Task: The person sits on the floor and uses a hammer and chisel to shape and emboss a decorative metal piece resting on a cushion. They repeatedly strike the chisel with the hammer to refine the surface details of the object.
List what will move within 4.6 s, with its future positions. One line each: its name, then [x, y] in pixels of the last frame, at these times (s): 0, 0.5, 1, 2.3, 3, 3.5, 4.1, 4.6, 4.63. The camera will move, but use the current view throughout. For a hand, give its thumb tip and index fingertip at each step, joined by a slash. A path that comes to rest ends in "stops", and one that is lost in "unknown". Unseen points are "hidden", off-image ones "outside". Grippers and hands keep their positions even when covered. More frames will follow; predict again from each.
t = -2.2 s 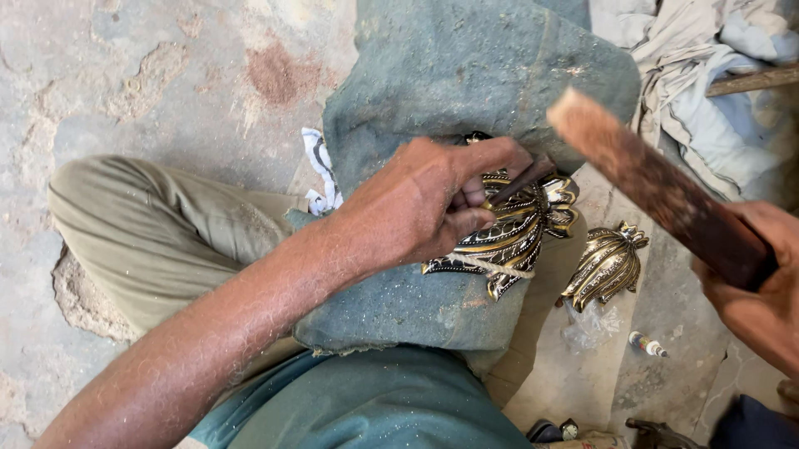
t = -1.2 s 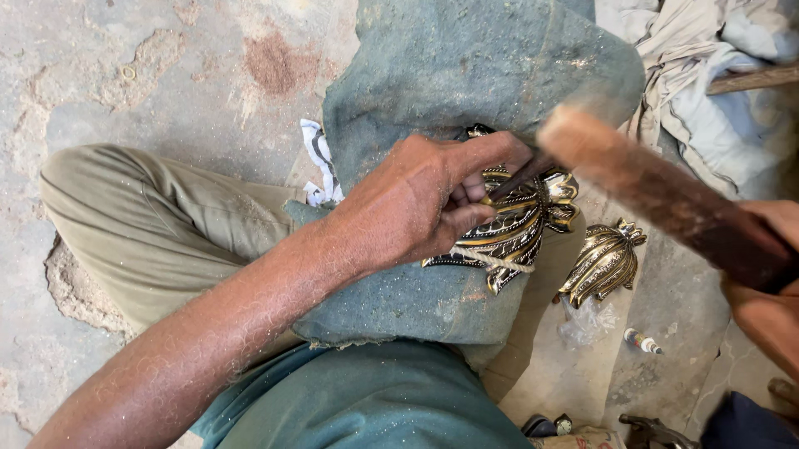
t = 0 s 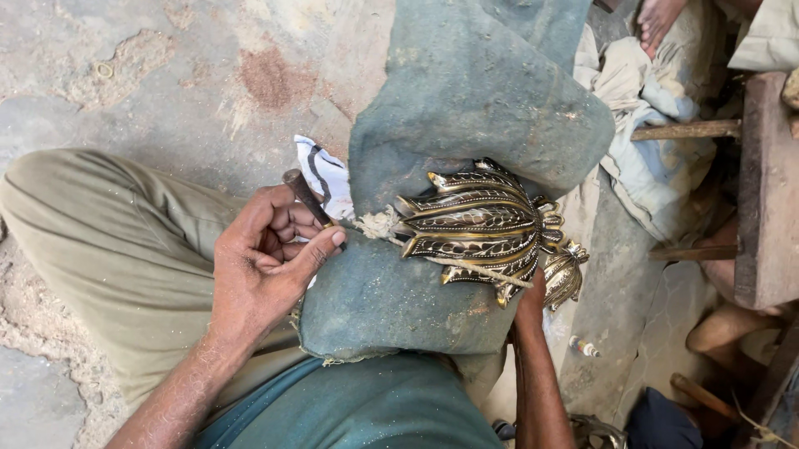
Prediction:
dark metal chisel: [312, 203] [447, 202] [529, 214] [563, 222] [565, 206] [566, 229] [481, 196] [473, 222] [475, 224]
wooden stick mallet: [570, 257] [581, 252] [595, 246] [666, 260] [684, 275] [658, 272] [624, 273] [610, 312] [610, 306]
left hand: [334, 237]/[314, 199] [444, 234]/[452, 201] [495, 244]/[535, 200] [514, 238]/[564, 208] [524, 233]/[560, 195] [530, 244]/[581, 210] [454, 226]/[492, 172] [440, 245]/[482, 215] [447, 248]/[488, 217]
right hand: [523, 262]/[505, 259] [519, 262]/[502, 259] [535, 284]/[558, 266] [579, 302]/[607, 280] [619, 297]/[642, 272] [636, 317]/[652, 302] [586, 332]/[594, 293] [533, 357]/[560, 315] [532, 356]/[558, 316]

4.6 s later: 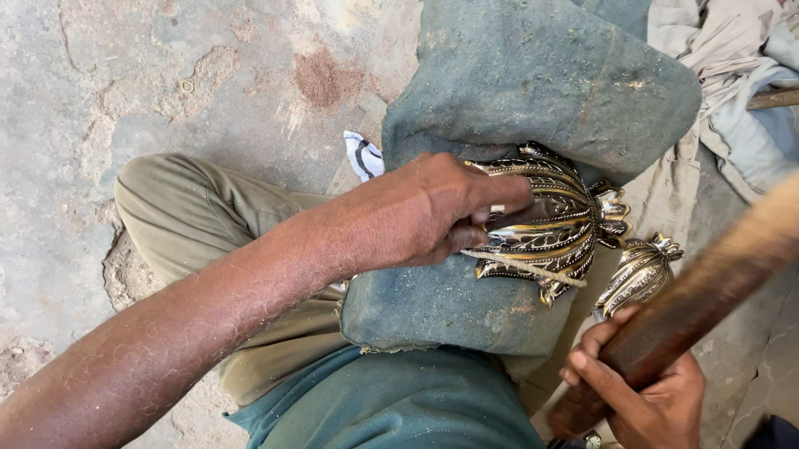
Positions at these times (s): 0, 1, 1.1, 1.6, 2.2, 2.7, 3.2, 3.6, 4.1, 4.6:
dark metal chisel: [516, 213] [523, 229] [522, 228] [522, 229] [521, 227] [520, 228] [521, 226] [520, 223] stops
wooden stick mallet: [687, 309] [667, 282] [617, 277] [636, 284] [664, 285] [590, 278] [676, 297] [669, 288] [667, 281] [661, 279]
left hand: [484, 238]/[530, 205] [487, 241]/[541, 213] [491, 244]/[547, 215] [488, 238]/[540, 214] [486, 233]/[546, 208] [491, 242]/[539, 216] [476, 241]/[543, 212] [485, 239]/[547, 207] [486, 239]/[556, 202] [480, 241]/[542, 207]
right hand: [586, 359]/[620, 318] [587, 330]/[612, 309] [582, 330]/[603, 316] [581, 331]/[602, 317] [581, 328]/[602, 316] [566, 337]/[587, 316] [589, 321]/[608, 307] [584, 322]/[606, 308] [583, 330]/[604, 313] [589, 323]/[608, 311]

